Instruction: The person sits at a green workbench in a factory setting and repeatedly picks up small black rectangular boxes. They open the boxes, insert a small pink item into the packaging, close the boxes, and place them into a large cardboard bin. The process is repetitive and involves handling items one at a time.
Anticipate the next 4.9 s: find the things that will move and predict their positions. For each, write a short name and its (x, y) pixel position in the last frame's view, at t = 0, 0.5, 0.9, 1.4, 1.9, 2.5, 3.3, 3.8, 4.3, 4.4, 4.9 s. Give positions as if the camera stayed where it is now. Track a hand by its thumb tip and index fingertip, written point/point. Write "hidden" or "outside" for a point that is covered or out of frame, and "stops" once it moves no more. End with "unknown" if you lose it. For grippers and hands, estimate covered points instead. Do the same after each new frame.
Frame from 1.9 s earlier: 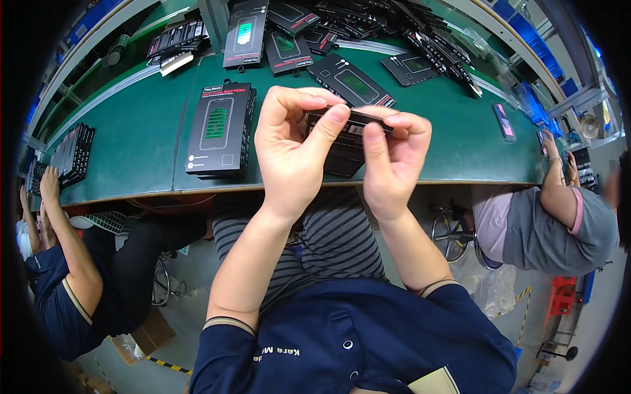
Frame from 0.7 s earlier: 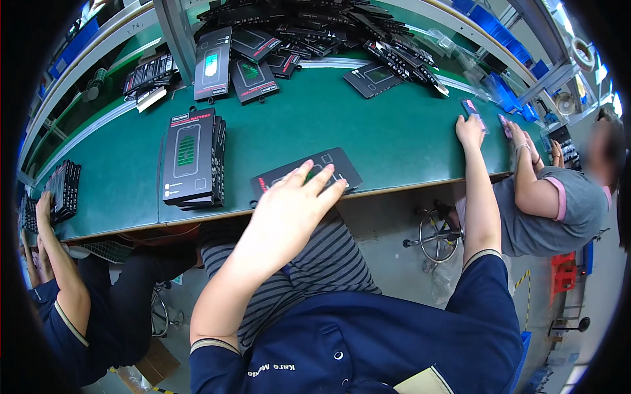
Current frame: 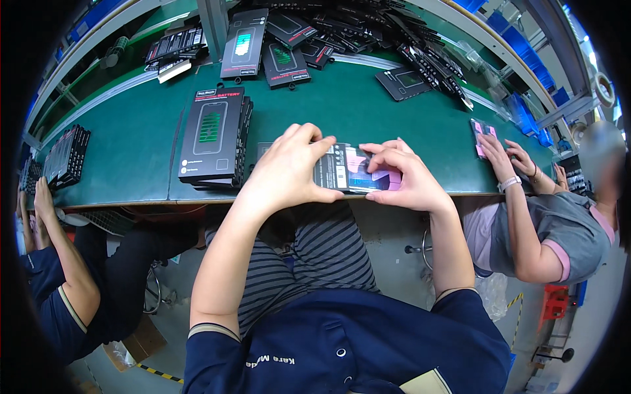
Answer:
black battery box: (320, 167) (343, 126) (324, 142) (320, 142) (211, 133) (211, 133) (211, 133) (211, 133) (211, 133) (211, 133) hidden
black battery box: (404, 83) (404, 83) (404, 83) (404, 83) (401, 88) (355, 175) (341, 169) (357, 125) (336, 141) (337, 144) (264, 120)
pink item in clear tray: (479, 136) (479, 136) (479, 136) (479, 136) (479, 136) (428, 129) (390, 172) hidden hidden hidden hidden
left hand: (335, 192)/(330, 140) (374, 151)/(326, 95) (322, 111)/(303, 96) (284, 108)/(267, 87) (253, 147)/(245, 109) (346, 181)/(345, 152) (350, 193)/(342, 145) (374, 167)/(339, 101) (330, 108)/(317, 98) (328, 109)/(318, 105) (243, 114)/(234, 69)
right hand: (372, 197)/(373, 160) (388, 121)/(367, 99) (357, 121)/(362, 109) (322, 158)/(349, 153) (374, 113)/(390, 89) (426, 145)/(433, 130) (390, 196)/(385, 153) (394, 132)/(372, 100) (364, 120)/(374, 107) (350, 131)/(372, 112) (333, 167)/(340, 151)

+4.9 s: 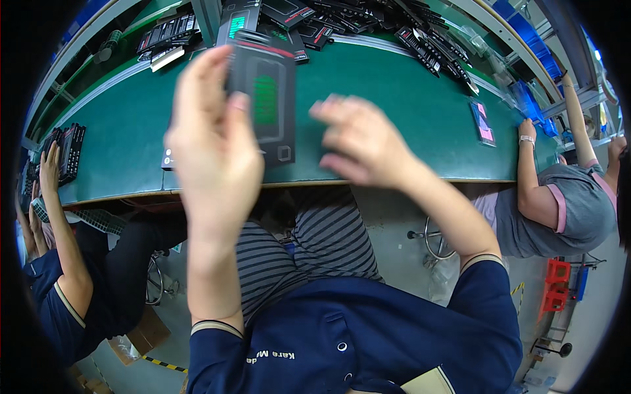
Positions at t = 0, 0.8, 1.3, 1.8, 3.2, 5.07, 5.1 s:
black battery box: (261, 100) (213, 111) (213, 111) (213, 111) (213, 111) hidden hidden
black battery box: hidden (370, 116) (373, 128) (371, 136) (363, 121) hidden hidden
pink item in clear tray: (482, 122) (482, 122) (484, 116) (426, 141) hidden hidden hidden
left hand: (238, 94)/(227, 47) (363, 157)/(374, 122) (369, 170)/(349, 139) (373, 159)/(384, 126) (354, 91)/(338, 83) (149, 305)/(145, 303) (147, 330)/(145, 330)
right hand: (336, 151)/(343, 134) (400, 141)/(408, 129) (473, 117)/(487, 114) (427, 159)/(434, 141) (356, 118)/(398, 98) (191, 154)/(180, 131) (195, 150)/(182, 128)

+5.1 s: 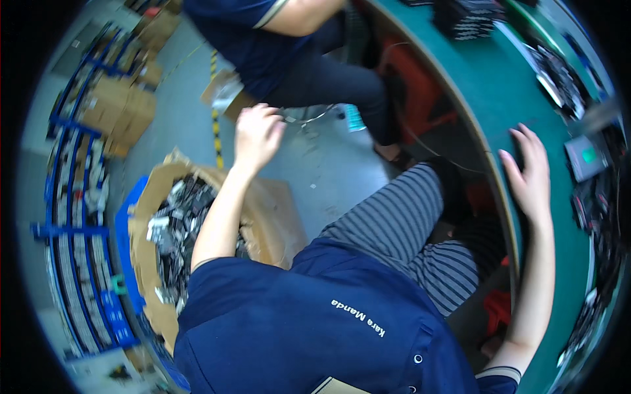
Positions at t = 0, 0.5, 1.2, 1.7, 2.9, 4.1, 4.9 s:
left hand: (284, 129)/(282, 126) (223, 231)/(204, 220) (231, 222)/(224, 222) (260, 205)/(261, 204) (264, 226)/(260, 221) (262, 232)/(265, 235) (259, 230)/(256, 227)
right hand: (505, 152)/(515, 131) (527, 153)/(529, 134) (526, 164)/(528, 145) (515, 173)/(524, 154) (518, 181)/(526, 160) (508, 184)/(519, 164) (506, 184)/(519, 165)

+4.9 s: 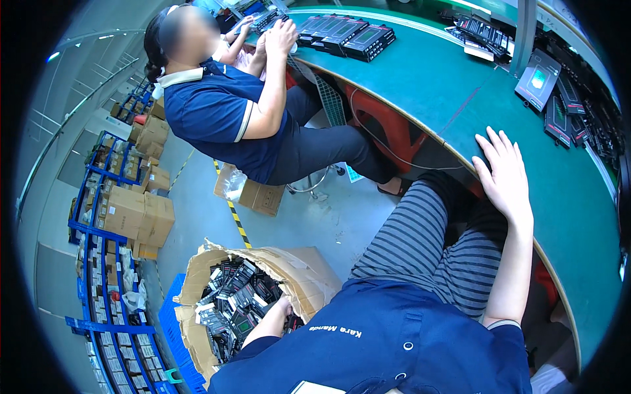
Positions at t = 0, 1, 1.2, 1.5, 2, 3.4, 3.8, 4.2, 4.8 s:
bunch of black battery boxes: hidden (196, 302) (160, 298) (208, 189) (570, 209) (565, 164) stops
left hand: (299, 294)/(297, 293) (196, 304)/(184, 306) (155, 303)/(148, 301) (159, 203)/(167, 184) (572, 182)/(567, 174) (294, 319)/(279, 321) (311, 329)/(286, 315) (317, 328)/(288, 304) (319, 325)/(288, 304)
right hand: (477, 160)/(482, 138) (481, 156)/(483, 133) (479, 158)/(481, 135) (466, 185)/(474, 154) (534, 283)/(577, 277) (432, 215)/(426, 203) (508, 169)/(503, 165) (517, 174)/(511, 171) (525, 162)/(520, 159)

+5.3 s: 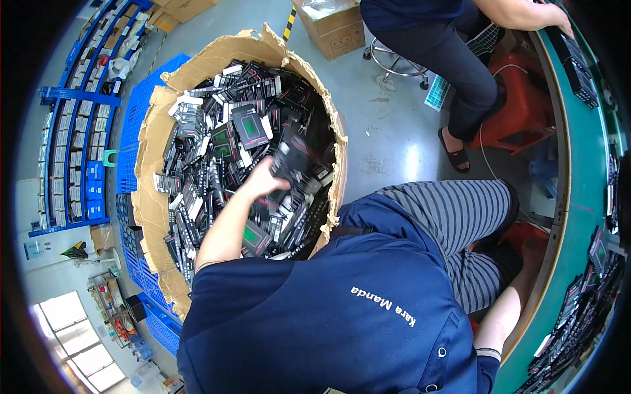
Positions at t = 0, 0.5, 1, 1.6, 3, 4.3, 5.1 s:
bunch of black battery boxes: hidden hidden hidden hidden (271, 193) (279, 183) (262, 135)
left hand: (287, 188)/(280, 166) (313, 240)/(296, 217) (308, 234)/(299, 204) (282, 167)/(262, 140) (314, 220)/(310, 191) (322, 205)/(317, 189) (270, 142)/(263, 133)
right hand: (533, 241)/(537, 237) (540, 231)/(538, 227) (540, 230)/(534, 224) (536, 227)/(533, 223) (536, 230)/(532, 222) (532, 219)/(529, 217) (537, 217)/(535, 216)

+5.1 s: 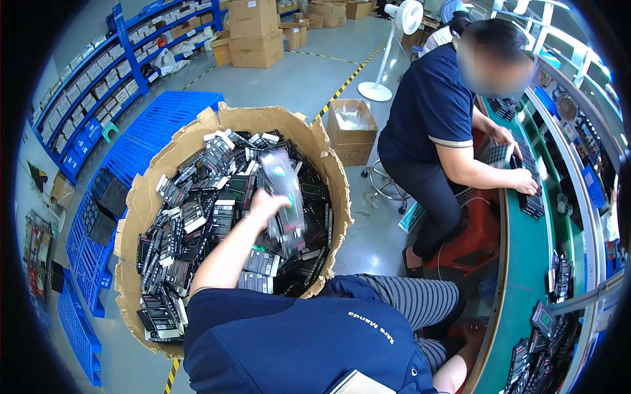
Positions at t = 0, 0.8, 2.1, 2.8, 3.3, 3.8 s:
bunch of black battery boxes: (283, 197) (515, 308) (539, 362) stops
black battery box: hidden hidden (501, 309) (483, 376) (513, 369) (512, 371)
pink item in clear tray: hidden outside outside (501, 390) hidden hidden
left hand: (291, 203)/(286, 195) (535, 292)/(534, 293) (515, 308)/(532, 307) (470, 378)/(498, 380) (525, 368)/(531, 356) (523, 367)/(531, 358)
right hand: (484, 322)/(482, 322) (449, 357)/(493, 367) outside outside/(488, 385) (519, 379)/(526, 375) (515, 380)/(518, 385)

